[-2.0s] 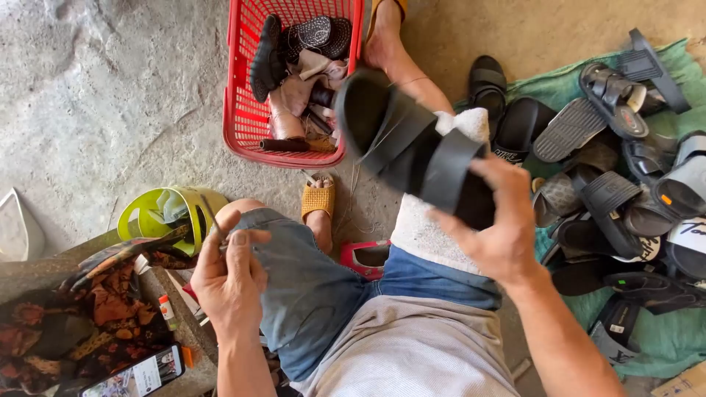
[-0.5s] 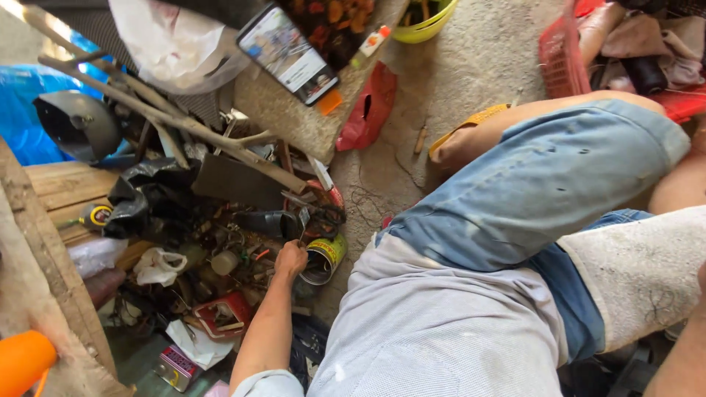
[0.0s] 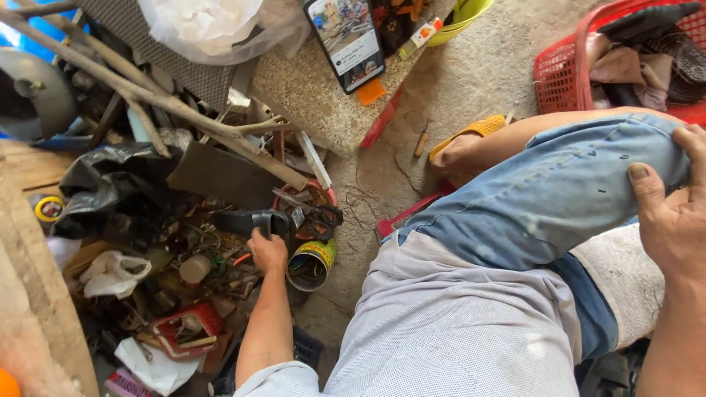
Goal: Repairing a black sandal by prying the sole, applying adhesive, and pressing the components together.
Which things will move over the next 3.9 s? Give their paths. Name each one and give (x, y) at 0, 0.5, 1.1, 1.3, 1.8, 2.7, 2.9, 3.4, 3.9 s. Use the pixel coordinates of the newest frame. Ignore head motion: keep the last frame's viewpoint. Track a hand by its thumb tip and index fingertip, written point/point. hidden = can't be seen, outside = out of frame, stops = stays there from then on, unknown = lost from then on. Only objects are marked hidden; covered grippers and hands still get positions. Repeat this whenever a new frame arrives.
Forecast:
black cross-strap sandal: (252, 224) (273, 238) (660, 236) outside outside outside outside outside outside
thin metal prying tool: (268, 228) (275, 232) (529, 313) outside (701, 291) (702, 305) outside outside outside
left hand: (273, 237)/(259, 230) (286, 237)/(273, 242) (620, 232)/(682, 180) outside outside/(700, 282) (701, 334)/outside outside/(701, 306) outside/(705, 316) outside
right hand: (638, 166)/(680, 130) (670, 161)/outside outside outside outside outside outside outside outside

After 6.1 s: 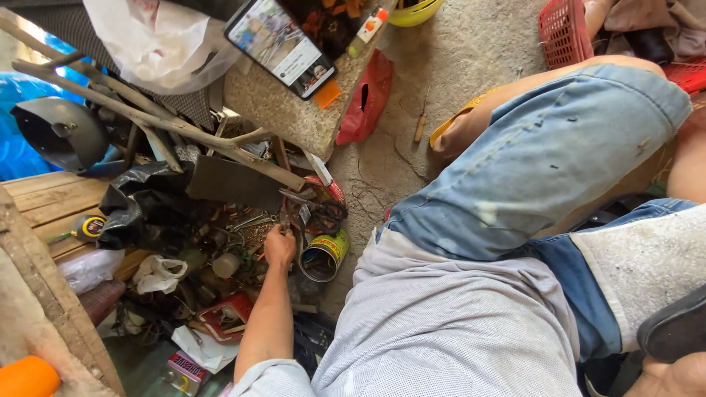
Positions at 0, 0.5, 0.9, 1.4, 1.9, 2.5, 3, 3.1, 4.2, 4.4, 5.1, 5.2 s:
black sandal strap: hidden hidden (345, 211) outside outside outside outside outside outside outside outside outside
thin metal prying tool: (282, 223) (298, 209) (313, 195) (433, 209) outside (679, 274) (678, 256) (685, 263) outside outside outside outside
left hand: (289, 232)/(289, 228) (313, 232)/(298, 225) (348, 225)/(333, 209) outside outside outside (688, 282)/(686, 272) outside outside outside outside outside

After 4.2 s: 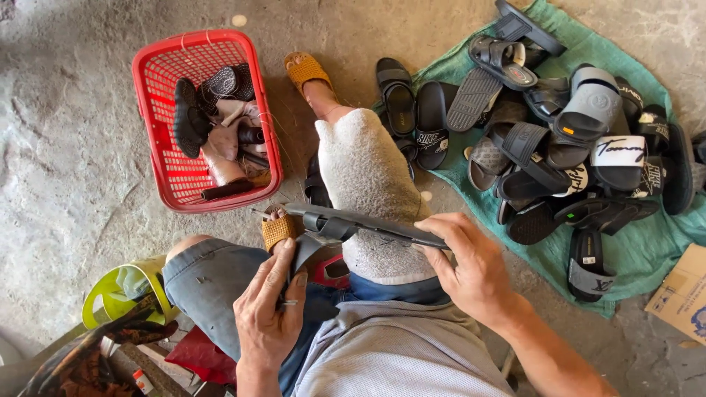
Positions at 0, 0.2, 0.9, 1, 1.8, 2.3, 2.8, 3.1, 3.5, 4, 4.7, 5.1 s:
black cross-strap sandal: (370, 226) (331, 223) (224, 185) (222, 179) (236, 183) (223, 176) (236, 172) (235, 181) (231, 174) (222, 178) (222, 183) (234, 189)
black sandal strap: (303, 251) (297, 309) (280, 300) (281, 297) (269, 329) (289, 290) (306, 255) (311, 252) (312, 248) (314, 248) (320, 251) (327, 257)
thin metal prying tool: (287, 303) (282, 302) (269, 244) (271, 244) (299, 264) (286, 287) (273, 312) (276, 294) (281, 269) (282, 256) (288, 264) (289, 260)
left hand: (300, 276)/(289, 244) (289, 269)/(289, 247) (264, 229)/(260, 193) (267, 230)/(261, 190) (296, 249)/(295, 205) (297, 240)/(299, 199) (308, 270)/(280, 248) (310, 262)/(308, 255) (316, 249)/(323, 251) (318, 242)/(327, 240) (318, 248)/(328, 255) (325, 247)/(334, 246)
right hand: (422, 249)/(419, 223) (396, 237)/(391, 209) (350, 206)/(351, 172) (350, 206)/(351, 170) (370, 218)/(320, 209) (357, 220)/(333, 188) (367, 233)/(365, 211) (362, 233)/(351, 217) (361, 228)/(343, 216) (355, 226)/(339, 215) (335, 247)/(324, 215) (338, 238)/(331, 220)

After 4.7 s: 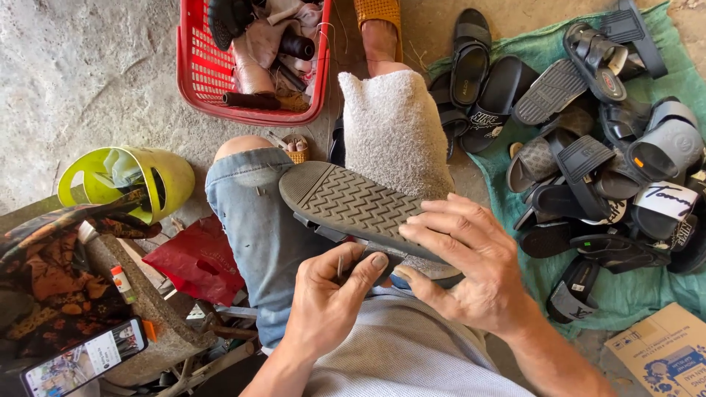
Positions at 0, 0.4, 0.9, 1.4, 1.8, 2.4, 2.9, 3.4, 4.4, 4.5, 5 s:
black cross-strap sandal: (372, 212) (369, 211) (374, 212) (373, 213) (374, 213) (367, 212) (366, 210) (371, 232) (372, 219) stops
black sandal strap: (381, 265) (381, 268) (380, 267) (385, 262) (388, 259) (391, 258) (392, 254) (388, 270) (416, 283) (415, 284) (404, 279)
thin metal prying tool: (340, 267) (337, 258) (333, 259) (333, 253) (339, 253) (338, 253) (333, 252) (326, 310) (336, 278) stops
left hand: (382, 262)/(387, 270) (382, 258)/(390, 258) (373, 260)/(383, 267) (374, 255)/(383, 257) (379, 251)/(387, 261) (389, 253)/(391, 253) (386, 250)/(388, 249) (351, 277)/(337, 240) (363, 256)/(352, 224) stops
right hand: (403, 269)/(404, 231) (403, 256)/(407, 237) (405, 258)/(408, 241) (412, 259)/(409, 236) (414, 257)/(410, 234) (413, 255)/(408, 223) (404, 249)/(403, 227) (424, 245)/(415, 223) (420, 252)/(418, 249) (419, 251)/(416, 249) (421, 235)/(418, 235)

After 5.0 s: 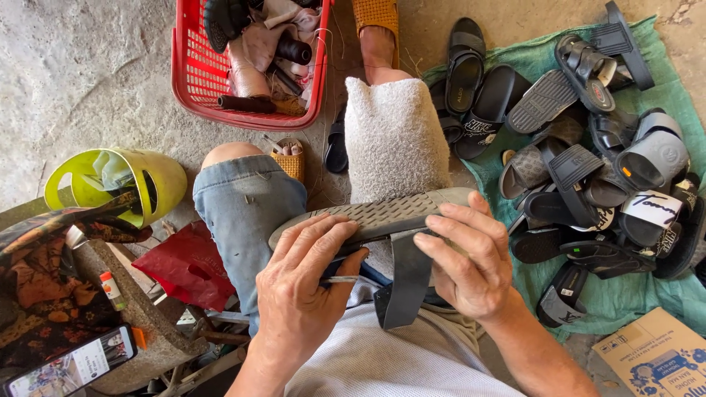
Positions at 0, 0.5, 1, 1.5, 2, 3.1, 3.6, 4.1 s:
black sandal strap: (406, 281) (393, 282) (396, 288) (413, 306) (404, 292) (401, 291) (401, 287) (398, 282)
thin metal prying tool: (339, 280) (338, 276) (340, 266) (350, 275) (353, 278) (353, 281) (353, 283) (363, 282)
right hand: (422, 237)/(419, 237) (415, 239)/(410, 229) (420, 253)/(408, 241) (422, 269)/(421, 260) (425, 251)/(418, 250) (423, 248)/(419, 258) (431, 245)/(419, 242) (431, 233)/(422, 238)

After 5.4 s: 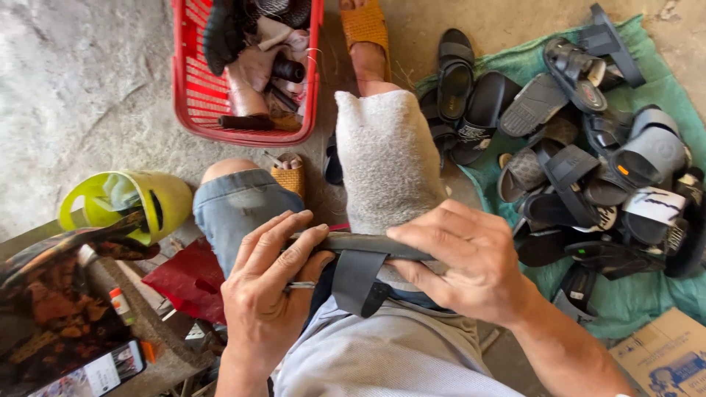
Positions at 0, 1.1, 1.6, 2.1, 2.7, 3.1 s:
black cross-strap sandal: (370, 245) (366, 226) (379, 219) (394, 228) (362, 229) (361, 239)
black sandal strap: (356, 282) (379, 276) (396, 263) (395, 269) (377, 270) (397, 267)
thin metal prying tool: (301, 286) (319, 278) (334, 255) (273, 316) (295, 264) (280, 280)
left hand: (329, 258)/(325, 231) (363, 271)/(374, 268) (383, 252)/(393, 255) (306, 265)/(294, 254) (319, 246)/(308, 231) (289, 259)/(258, 242)
right hand: (396, 258)/(393, 232) (415, 278)/(415, 270) (432, 270)/(432, 257) (452, 261)/(461, 236) (401, 227)/(400, 209) (429, 220)/(406, 196)

